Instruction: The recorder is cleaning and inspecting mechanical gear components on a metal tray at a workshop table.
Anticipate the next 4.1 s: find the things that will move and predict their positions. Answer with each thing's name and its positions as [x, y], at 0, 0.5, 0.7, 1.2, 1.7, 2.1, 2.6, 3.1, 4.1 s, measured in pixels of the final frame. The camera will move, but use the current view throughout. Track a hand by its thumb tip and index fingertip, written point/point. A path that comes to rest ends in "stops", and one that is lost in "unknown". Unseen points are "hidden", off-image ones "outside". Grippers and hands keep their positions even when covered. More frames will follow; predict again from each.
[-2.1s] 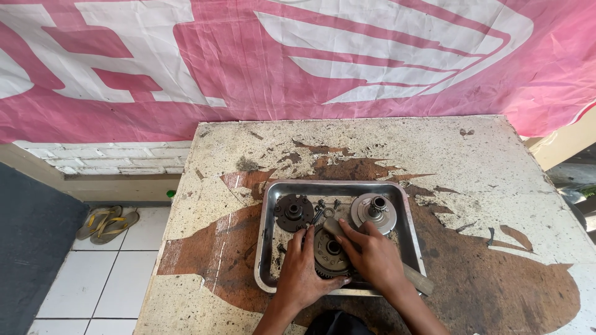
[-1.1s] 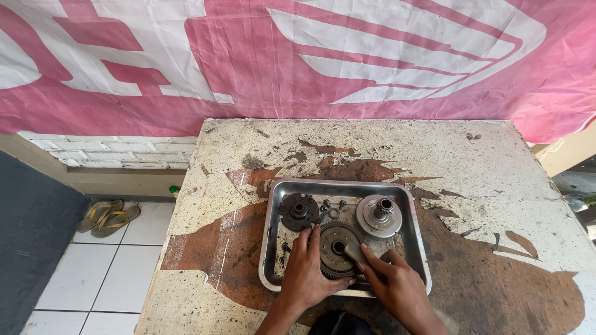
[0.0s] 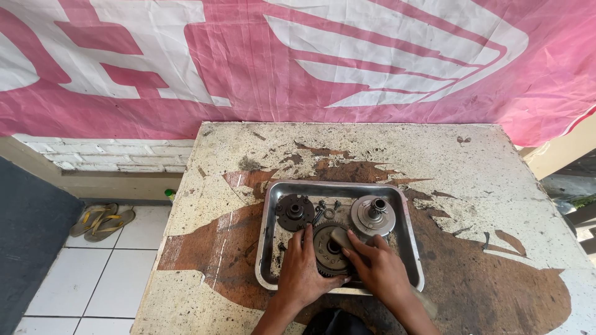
wooden-handled wire brush: [384, 272] [369, 254] [382, 266] [370, 254] [387, 272] [386, 282] [378, 262] [374, 253] [376, 279]
right hand: [349, 255]/[351, 237] [334, 234]/[340, 223] [346, 246]/[350, 232] [336, 235]/[341, 222] [347, 250]/[353, 236] [351, 260]/[354, 245] [343, 241]/[348, 228] [341, 233]/[346, 221] [341, 256]/[344, 240]

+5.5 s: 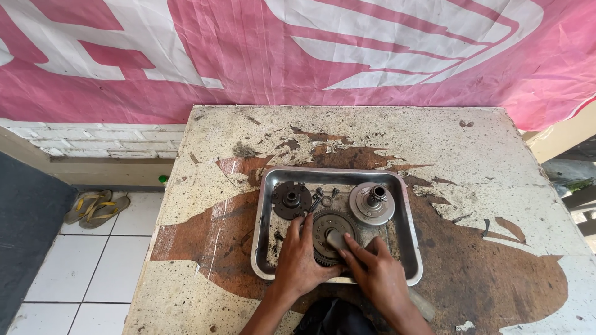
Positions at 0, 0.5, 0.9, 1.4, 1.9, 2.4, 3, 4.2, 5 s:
wooden-handled wire brush: [381, 275] [380, 268] [372, 235] [383, 254] [383, 276] [385, 277] [384, 269] [378, 266] [383, 273]
left hand: [347, 269]/[309, 216] [344, 269]/[308, 214] [342, 270]/[308, 214] [342, 272]/[310, 214] [341, 275]/[313, 214] [335, 274]/[312, 208] [348, 268]/[302, 219] [336, 274]/[309, 216] [348, 269]/[302, 218]
right hand: [344, 255]/[347, 237] [344, 247]/[347, 227] [341, 217]/[343, 201] [348, 233]/[350, 216] [347, 262]/[347, 242] [351, 255]/[354, 237] [350, 245]/[352, 226] [345, 243]/[349, 224] [350, 246]/[354, 229]

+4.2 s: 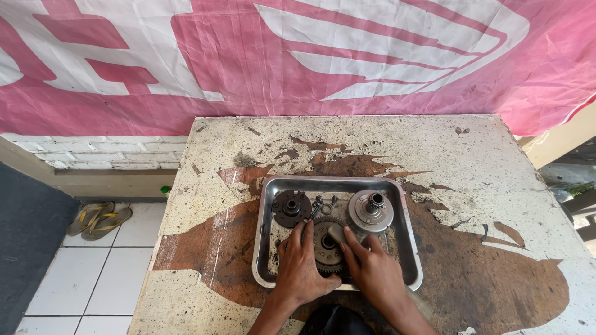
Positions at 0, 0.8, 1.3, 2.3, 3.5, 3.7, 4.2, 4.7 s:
wooden-handled wire brush: [379, 271] [385, 278] [384, 291] [371, 262] [368, 255] [376, 280] [371, 266] [372, 259]
left hand: [338, 280]/[310, 222] [349, 274]/[303, 224] stops
right hand: [346, 248]/[349, 229] [351, 252]/[354, 235] [352, 270]/[354, 248] [336, 240]/[340, 220] [335, 231]/[339, 215] [342, 257]/[346, 238] [337, 242]/[342, 224] [339, 237]/[344, 220]

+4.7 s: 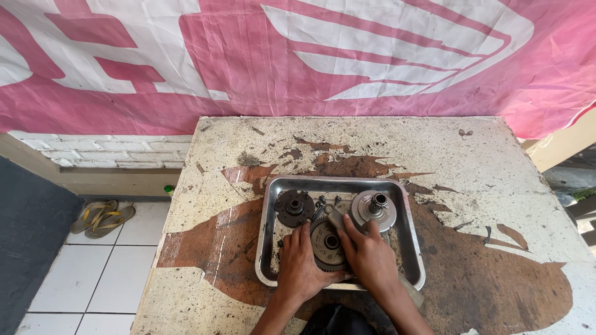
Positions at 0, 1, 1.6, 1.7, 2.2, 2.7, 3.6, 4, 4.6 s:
wooden-handled wire brush: [375, 258] [383, 274] [384, 274] [379, 260] [384, 280] [383, 288] [373, 256] [383, 291] [380, 282]
right hand: [343, 236]/[347, 218] [349, 249]/[355, 231] [351, 250]/[356, 233] [344, 237]/[349, 220] [348, 255]/[355, 235] [351, 264]/[356, 243] [339, 232]/[344, 216] [350, 268]/[354, 249] [347, 261]/[351, 243]

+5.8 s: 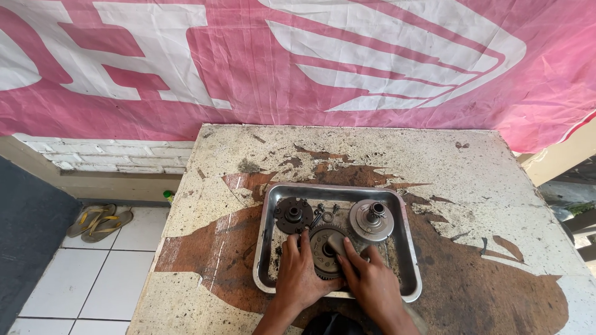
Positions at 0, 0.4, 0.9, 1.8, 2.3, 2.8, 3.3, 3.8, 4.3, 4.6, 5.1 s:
wooden-handled wire brush: [373, 282] [369, 263] [380, 287] [369, 268] [369, 261] [378, 293] [380, 293] [377, 282] [371, 270] [376, 295] [374, 289]
right hand: [342, 262]/[347, 243] [335, 240]/[341, 223] [346, 265]/[351, 244] [336, 244]/[342, 226] [336, 237]/[342, 221] [343, 269]/[349, 251] [345, 271]/[351, 250] [342, 261]/[348, 241] [337, 247]/[343, 230] [344, 271]/[350, 251] [342, 268]/[348, 252]

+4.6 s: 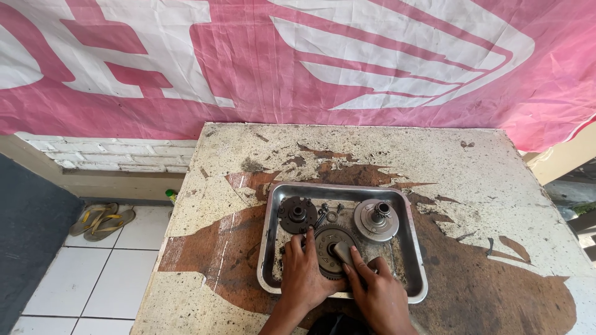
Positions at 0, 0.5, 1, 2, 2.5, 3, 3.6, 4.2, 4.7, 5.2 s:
wooden-handled wire brush: [381, 293] [379, 287] [379, 276] [381, 269] [380, 268] [379, 279] [381, 282] [382, 302] [375, 265] [376, 275]
right hand: [348, 269]/[354, 250] [346, 267]/[352, 250] [342, 252]/[347, 235] [346, 245]/[352, 230] [344, 244]/[351, 228] [344, 254]/[350, 237] [347, 260]/[351, 241] [349, 277]/[352, 254] [342, 242]/[346, 223] [340, 250]/[344, 233]

